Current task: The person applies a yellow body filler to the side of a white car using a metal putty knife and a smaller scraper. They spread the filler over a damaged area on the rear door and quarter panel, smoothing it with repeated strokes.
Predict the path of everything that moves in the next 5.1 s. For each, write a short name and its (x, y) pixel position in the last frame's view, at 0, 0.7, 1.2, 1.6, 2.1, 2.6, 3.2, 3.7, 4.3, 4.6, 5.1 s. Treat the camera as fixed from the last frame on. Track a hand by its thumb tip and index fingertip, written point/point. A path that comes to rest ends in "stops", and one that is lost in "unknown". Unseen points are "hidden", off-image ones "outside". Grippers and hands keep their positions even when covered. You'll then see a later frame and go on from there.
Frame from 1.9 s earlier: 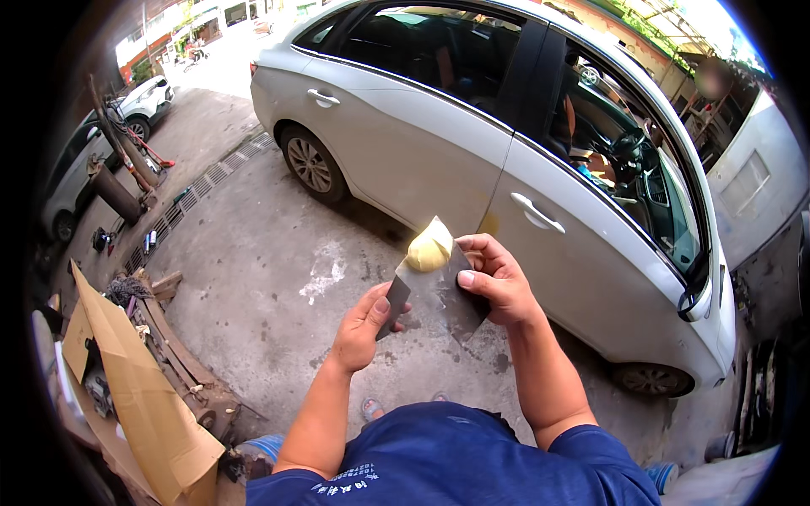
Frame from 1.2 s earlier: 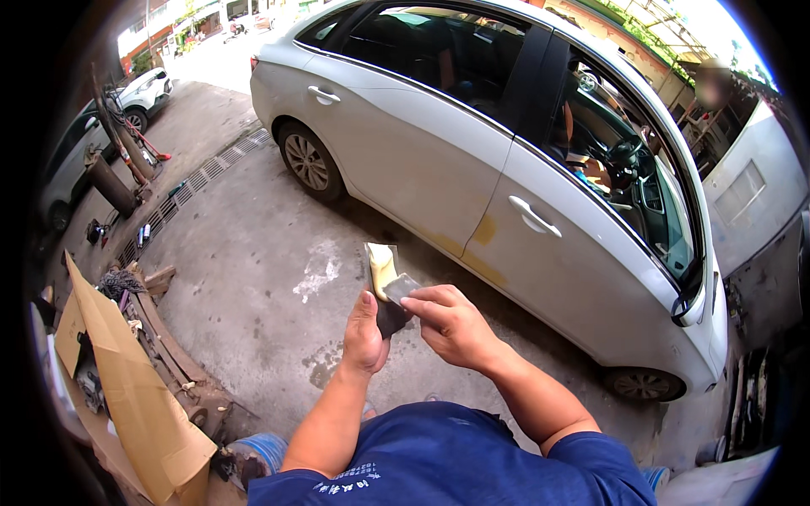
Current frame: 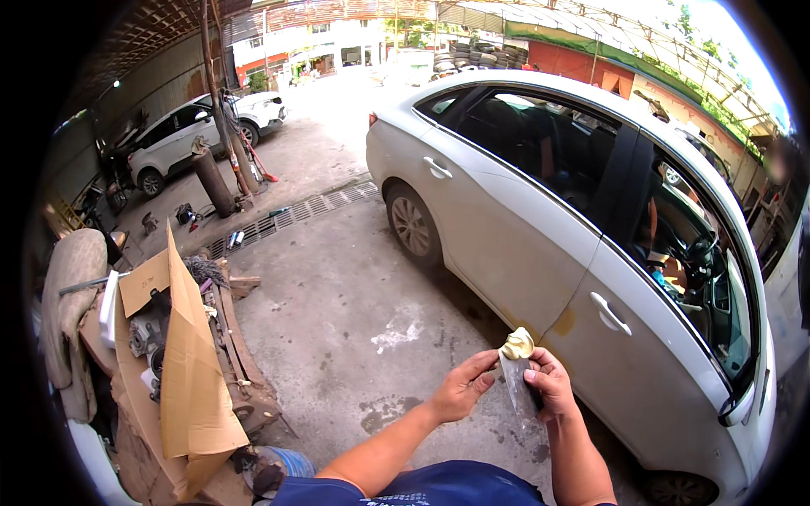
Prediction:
wide metal putty plate: (494, 367) (469, 363) (458, 365) (458, 358) (434, 350) (411, 323) (405, 272) (374, 216) (321, 192) (321, 178) (328, 160)
thin metal scraper: (520, 382) (500, 341) (495, 345) (522, 351) (482, 355) (434, 297) (416, 237) (398, 247) (338, 175) (326, 170) (334, 143)
left hand: (492, 379)/(499, 347) (447, 355)/(475, 346) (437, 349)/(470, 347) (428, 345)/(470, 342) (419, 342)/(444, 339) (388, 312)/(418, 310) (381, 257)/(414, 257) (359, 217)/(377, 214) (307, 188)/(329, 188) (311, 174)/(323, 175) (316, 155)/(334, 156)
right hand: (526, 372)/(523, 350) (511, 364)/(500, 341) (521, 378)/(502, 356) (533, 366)/(532, 342) (495, 350)/(497, 324) (448, 324)/(437, 302) (447, 253)/(424, 240) (404, 240)/(401, 234) (340, 183)/(327, 174) (334, 179)/(326, 172) (347, 147)/(336, 141)

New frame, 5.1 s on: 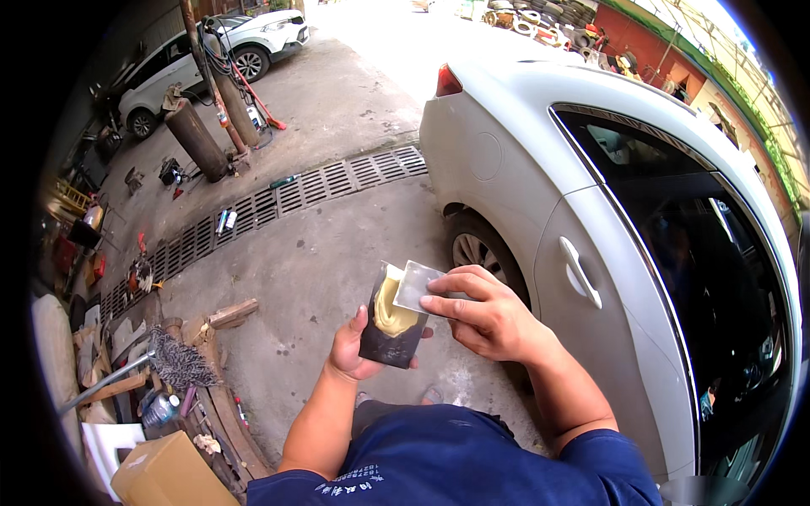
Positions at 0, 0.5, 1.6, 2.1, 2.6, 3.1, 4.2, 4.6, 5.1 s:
wide metal putty plate: (394, 319) (387, 208) (440, 218) (429, 240) (454, 200) (414, 227) (425, 195) (406, 206) (400, 223)
thin metal scraper: (419, 287) (406, 268) (461, 223) (466, 208) (449, 255) (444, 205) (438, 240) (450, 187) (476, 233)
left hand: (358, 303)/(408, 293) (359, 199)/(403, 203) (425, 207)/(452, 209) (419, 203)/(458, 230) (425, 194)/(463, 199) (402, 196)/(441, 221) (407, 195)/(437, 195) (395, 184)/(428, 202) (386, 196)/(419, 225)
right hand: (462, 311)/(430, 295) (416, 268)/(420, 254) (464, 252)/(463, 224) (481, 251)/(465, 214) (457, 253)/(468, 243) (458, 241)/(445, 207) (448, 238)/(459, 228) (449, 215)/(450, 183) (476, 247)/(488, 229)

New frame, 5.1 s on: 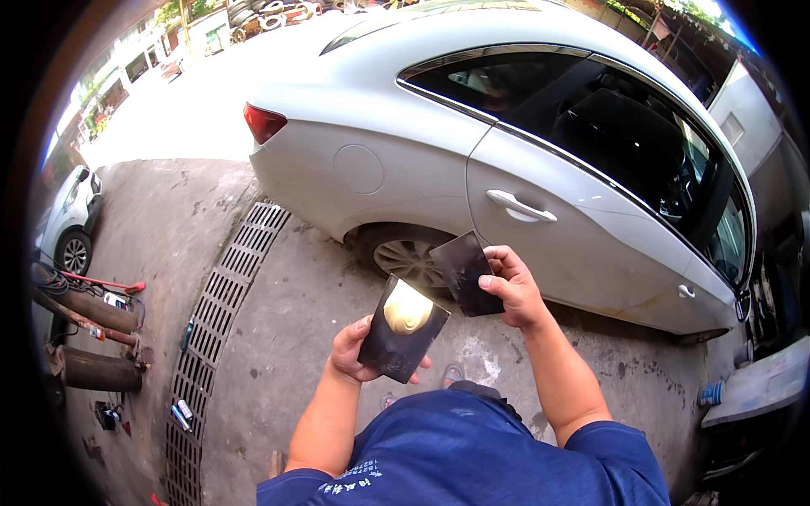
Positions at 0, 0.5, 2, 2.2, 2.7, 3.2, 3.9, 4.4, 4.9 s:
wide metal putty plate: (404, 329) (409, 290) (407, 188) (417, 214) (380, 222) (377, 229) (390, 241) (451, 267) (438, 277)
thin metal scraper: (466, 273) (483, 253) (458, 224) (450, 194) (383, 181) (380, 187) (407, 203) (479, 230) (465, 235)
white car rear door: (595, 209) (595, 209) (595, 209) (595, 209) (580, 199) (586, 217) (613, 331) (617, 371) (597, 322)
left hand: (365, 319)/(418, 313) (382, 282)/(414, 274) (397, 194)/(407, 180) (406, 216)/(420, 205) (375, 228)/(380, 211) (370, 236)/(373, 216) (376, 242)/(389, 226) (440, 268)/(454, 252) (425, 280)/(440, 262)
right hand: (478, 286)/(471, 261) (494, 250)/(489, 239) (464, 219)/(465, 214) (449, 212)/(451, 204) (496, 213)/(516, 208) (505, 251)/(518, 240) (541, 420)/(554, 413) (528, 412)/(529, 415) (493, 386)/(495, 386)

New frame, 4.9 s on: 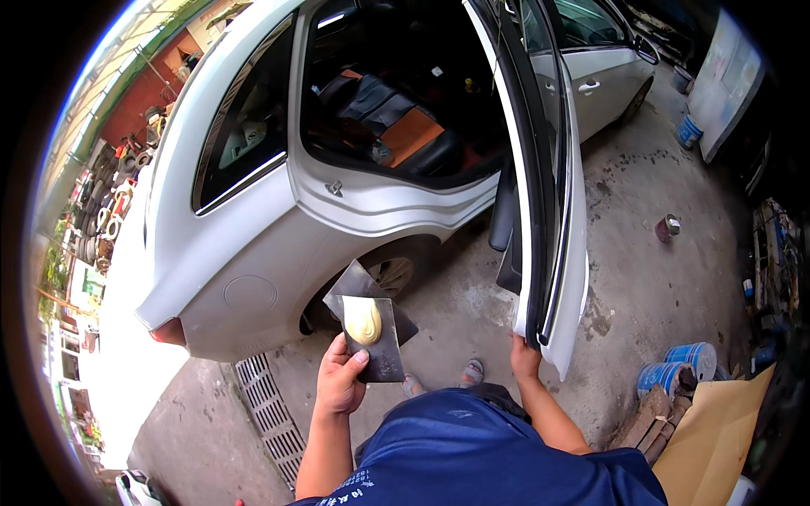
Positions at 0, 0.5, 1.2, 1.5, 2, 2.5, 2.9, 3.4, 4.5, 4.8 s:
wide metal putty plate: (372, 339) (355, 337) (360, 324) (366, 322) (370, 301) (346, 307) (289, 320) (279, 297) (344, 249) (314, 229)
thin metal scraper: (356, 286) (340, 287) (345, 278) (354, 273) (356, 254) (325, 260) (264, 277) (271, 254) (375, 250) (379, 258)
white car rear door: (544, 202) (554, 186) (540, 155) (543, 158) (528, 146) (511, 149) (465, 137) (384, 145) stops
left hand: (365, 355)/(362, 324) (348, 353)/(348, 324) (351, 338)/(358, 313) (358, 335)/(366, 309) (359, 319)/(367, 292) (341, 322)/(343, 293) (286, 335)/(281, 307) (270, 311)/(277, 286) (348, 281)/(348, 243) (312, 261)/(311, 228)
right hand: (516, 332)/(518, 329) (538, 329)/(538, 325) (547, 329)/(551, 326) (541, 337)/(544, 332) (634, 355)/(643, 345) (530, 319)/(557, 260) (375, 255)/(391, 209) (345, 235)/(350, 227) (374, 280)/(373, 250) (379, 277)/(376, 257)

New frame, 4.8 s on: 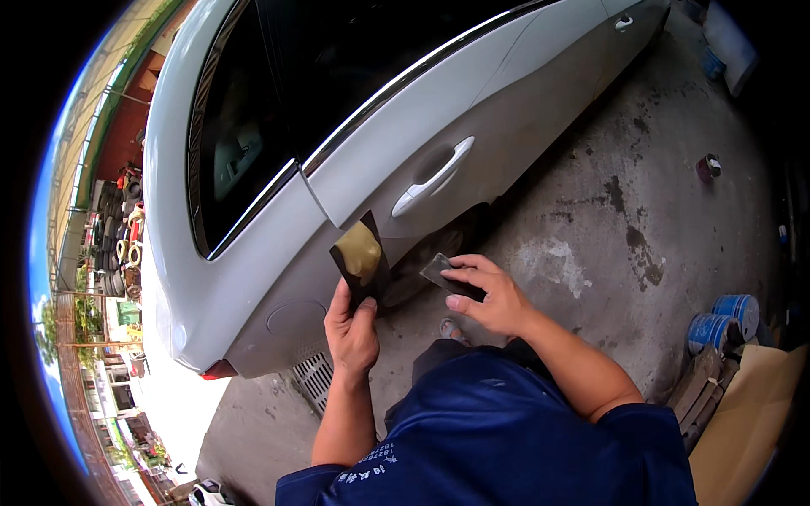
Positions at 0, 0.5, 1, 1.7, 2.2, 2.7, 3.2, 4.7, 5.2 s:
wide metal putty plate: (362, 259) (301, 199) (299, 192) (301, 193) (299, 190) (299, 191) (298, 192) (284, 217) (284, 220)
thin metal scraper: (451, 277) (406, 273) (386, 244) (373, 238) (383, 233) (382, 241) (372, 257) hidden (372, 229)
left hand: (370, 300)/(358, 260) (289, 230)/(292, 191) (289, 221)/(297, 181) stops
right hand: (455, 302)/(446, 275) (403, 254)/(405, 242) (380, 224)/(394, 225) (355, 250)/(383, 234) (370, 244)/(395, 228) (369, 256)/(393, 233) (361, 279)/(380, 252) unknown

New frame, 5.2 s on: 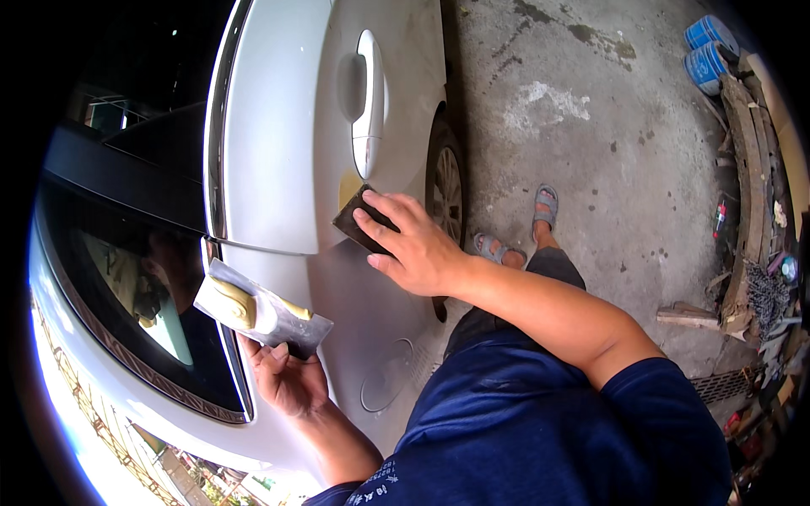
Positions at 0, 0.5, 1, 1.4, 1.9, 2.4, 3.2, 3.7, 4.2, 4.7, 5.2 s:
wide metal putty plate: (263, 310) (272, 303) (308, 290) (281, 279) (248, 318) (249, 322) (254, 321) (259, 322) (268, 311) (275, 314) (286, 322)
thin metal scraper: (363, 219) (383, 232) (398, 280) (369, 299) (358, 207) (344, 200) (344, 203) (359, 220) (381, 231) (391, 241) (389, 215)
left hand: (281, 351)/(241, 305) (290, 349)/(252, 299) (324, 339)/(284, 281) (315, 332)/(271, 281) (278, 360)/(222, 324) (276, 362)/(225, 327) (280, 362)/(227, 323) (285, 362)/(235, 324) (294, 355)/(245, 312) (298, 360)/(252, 307) (305, 367)/(263, 315)
right hand: (376, 258)/(362, 213) (399, 269)/(383, 227) (437, 315)/(409, 284) (415, 335)/(385, 313) (371, 250)/(368, 194) (352, 238)/(357, 185) (352, 245)/(356, 191) (369, 259)/(369, 208) (393, 268)/(389, 219) (406, 273)/(395, 230) (362, 188)/(374, 183)

